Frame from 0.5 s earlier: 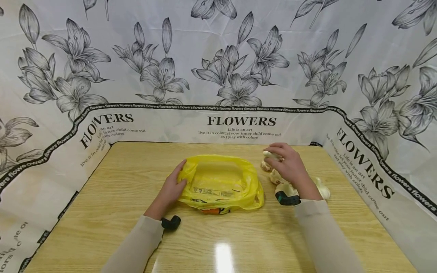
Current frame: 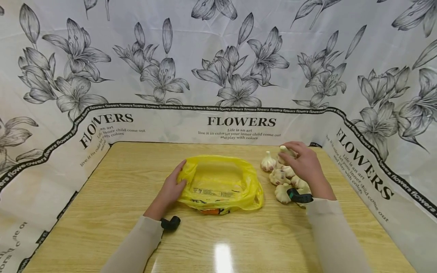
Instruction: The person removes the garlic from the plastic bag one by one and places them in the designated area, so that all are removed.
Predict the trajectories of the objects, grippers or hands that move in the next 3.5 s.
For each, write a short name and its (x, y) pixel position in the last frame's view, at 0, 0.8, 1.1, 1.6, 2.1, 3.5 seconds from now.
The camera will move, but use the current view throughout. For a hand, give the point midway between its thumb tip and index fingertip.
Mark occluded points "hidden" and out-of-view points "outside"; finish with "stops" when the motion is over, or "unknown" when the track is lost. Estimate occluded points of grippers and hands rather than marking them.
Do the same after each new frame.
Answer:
white garlic bulb: (283, 156) (313, 156) (316, 159) (318, 166) (318, 173) (316, 178)
right hand: (287, 150) (321, 146) (324, 150) (325, 158) (324, 165) (325, 169)

